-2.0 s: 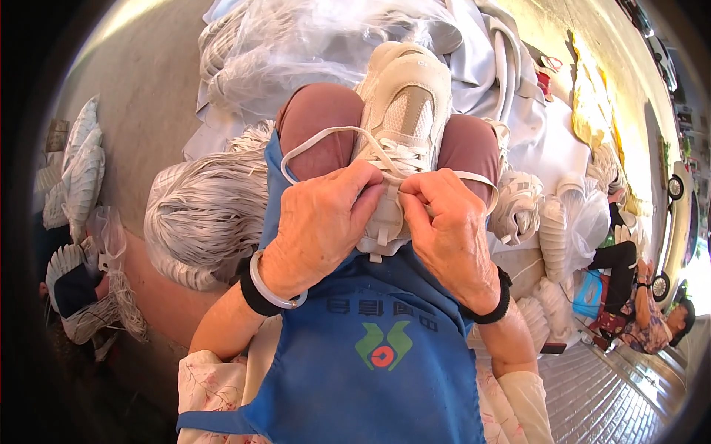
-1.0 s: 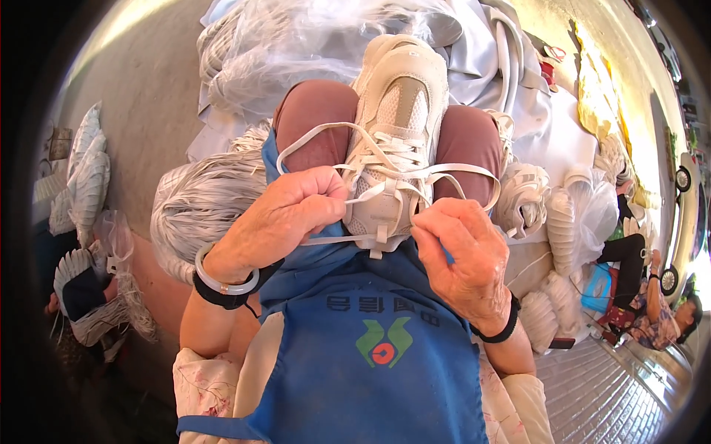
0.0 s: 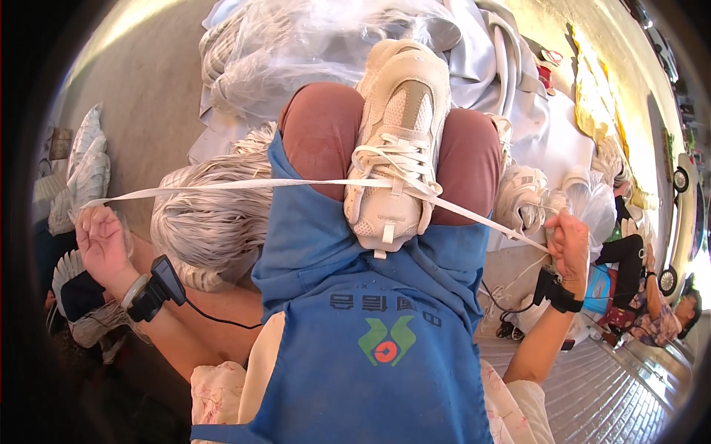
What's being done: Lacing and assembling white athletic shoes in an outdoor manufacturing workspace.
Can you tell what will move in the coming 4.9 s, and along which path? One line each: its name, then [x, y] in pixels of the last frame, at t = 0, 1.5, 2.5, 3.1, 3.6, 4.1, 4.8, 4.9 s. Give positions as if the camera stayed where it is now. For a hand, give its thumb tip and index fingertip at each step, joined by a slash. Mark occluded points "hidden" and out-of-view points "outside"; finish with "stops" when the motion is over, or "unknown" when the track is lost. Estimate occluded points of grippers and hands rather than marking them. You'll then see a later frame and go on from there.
left hand: [80, 202]/[81, 203] [346, 186]/[341, 183] [353, 193]/[342, 193] [356, 195]/[341, 198] [332, 199]/[311, 202] [301, 203]/[283, 207] [358, 158]/[356, 140] [359, 157]/[355, 147]
right hand: [564, 210]/[549, 228] [424, 201]/[429, 177] [438, 182]/[435, 164] [434, 182]/[420, 179] [426, 183]/[423, 177] [431, 188]/[430, 179] [415, 204]/[419, 193] [415, 204]/[420, 196]

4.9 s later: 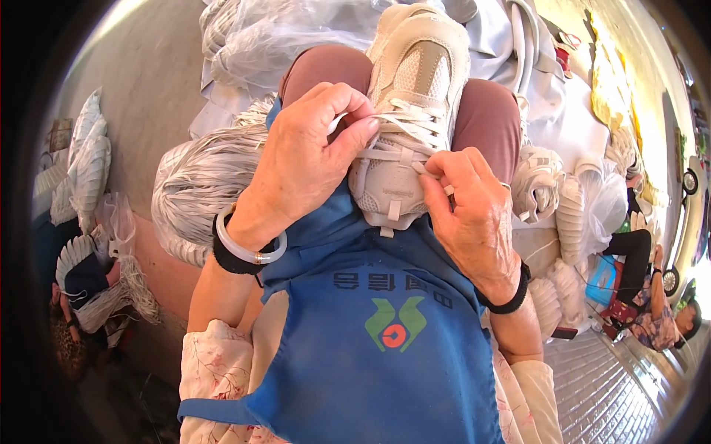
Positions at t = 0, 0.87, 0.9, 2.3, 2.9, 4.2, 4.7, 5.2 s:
left hand: [368, 124]/[364, 113] [378, 140]/[375, 127] [377, 141]/[377, 128] [373, 137]/[366, 134] [356, 152]/[348, 151] [367, 197]/[373, 219] [329, 176]/[338, 166] [354, 160]/[357, 157]
right hand: [428, 178]/[435, 170] [485, 217]/[490, 214] [482, 215]/[486, 210] [432, 197]/[446, 153] [433, 191]/[448, 171] [432, 181]/[444, 167] [427, 183]/[432, 173] [437, 174]/[439, 163]

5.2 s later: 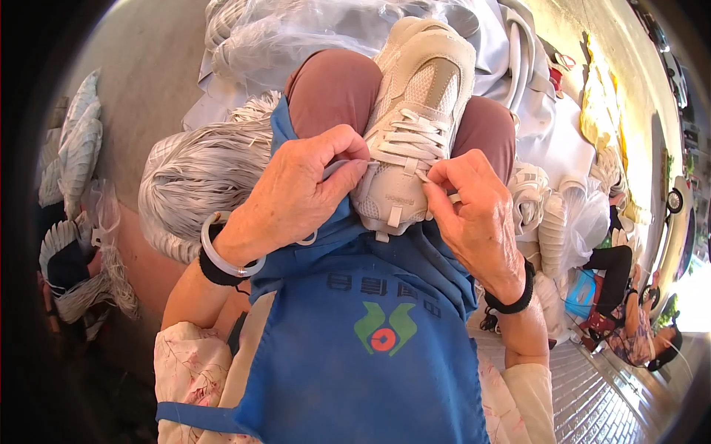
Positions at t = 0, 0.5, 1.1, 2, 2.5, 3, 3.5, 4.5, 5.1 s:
white flat shoelace: [412, 151] [413, 153] [409, 154] [411, 152] [403, 150] [407, 152] [401, 149] [402, 149] [401, 141]
left hand: [359, 166]/[361, 163] [351, 156]/[357, 152] [356, 155]/[359, 149] [359, 189]/[365, 151] [344, 166]/[371, 150] [361, 166]/[377, 158] [405, 276]/[401, 267] [413, 188]/[422, 172] [413, 183]/[421, 165]
right hand: [436, 186]/[439, 176] [465, 196]/[467, 178] [431, 190]/[443, 178] [440, 196]/[449, 174] [453, 215]/[466, 199] [480, 221]/[483, 215] [445, 232]/[442, 215] [454, 193]/[453, 185] [450, 176]/[455, 179]

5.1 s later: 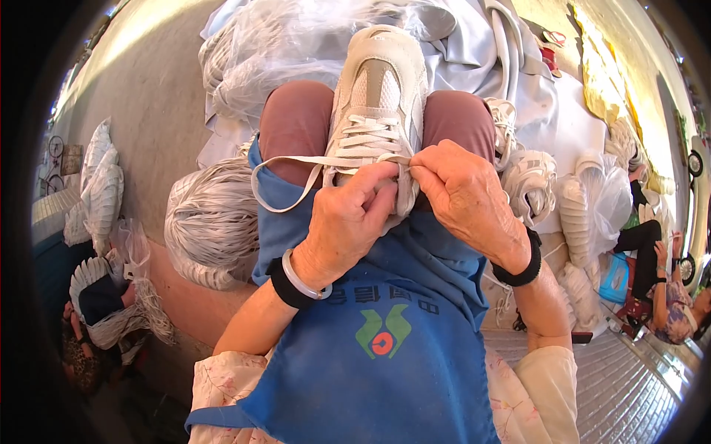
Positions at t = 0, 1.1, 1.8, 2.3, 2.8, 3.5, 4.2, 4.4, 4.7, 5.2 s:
white flat shoelace: [368, 151] [371, 162] [352, 179] [300, 203] [368, 170] [371, 165] stops
white athletic shoe: [375, 124] [374, 134] [352, 144] [298, 165] [371, 137] [373, 133] stops
left hand: [388, 189]/[391, 170] [328, 342]/[340, 336] [162, 290]/[175, 301] [70, 287]/[73, 289] [302, 191]/[303, 161] [321, 187]/[308, 183] [312, 194]/[316, 195] [313, 185]/[317, 178] [316, 182]/[316, 180] [311, 177]/[307, 176]
right hand: [422, 175]/[427, 177] [371, 258]/[355, 225] [341, 332]/[335, 317] [662, 245]/[651, 232] [421, 183]/[419, 171] [402, 202]/[400, 194] [487, 193]/[480, 172] [479, 207]/[474, 201] [453, 224]/[457, 195] [442, 243]/[452, 215]

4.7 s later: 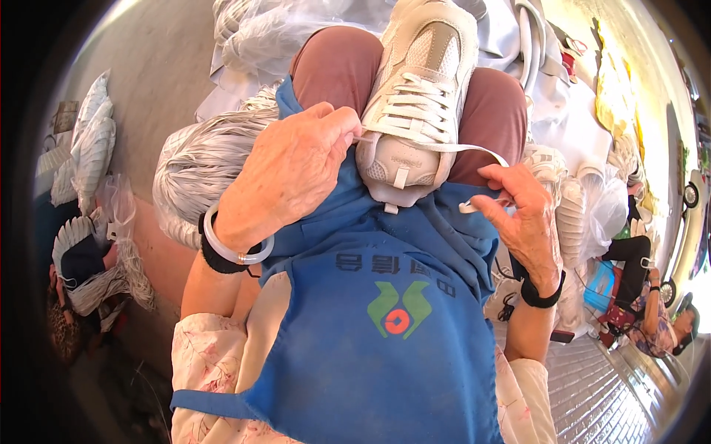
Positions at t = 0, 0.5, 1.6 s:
left hand: [348, 134]/[346, 132] [342, 128]/[336, 127] [361, 120]/[353, 124]
right hand: [479, 199]/[487, 172] [465, 218]/[478, 191] [465, 171]/[466, 164]

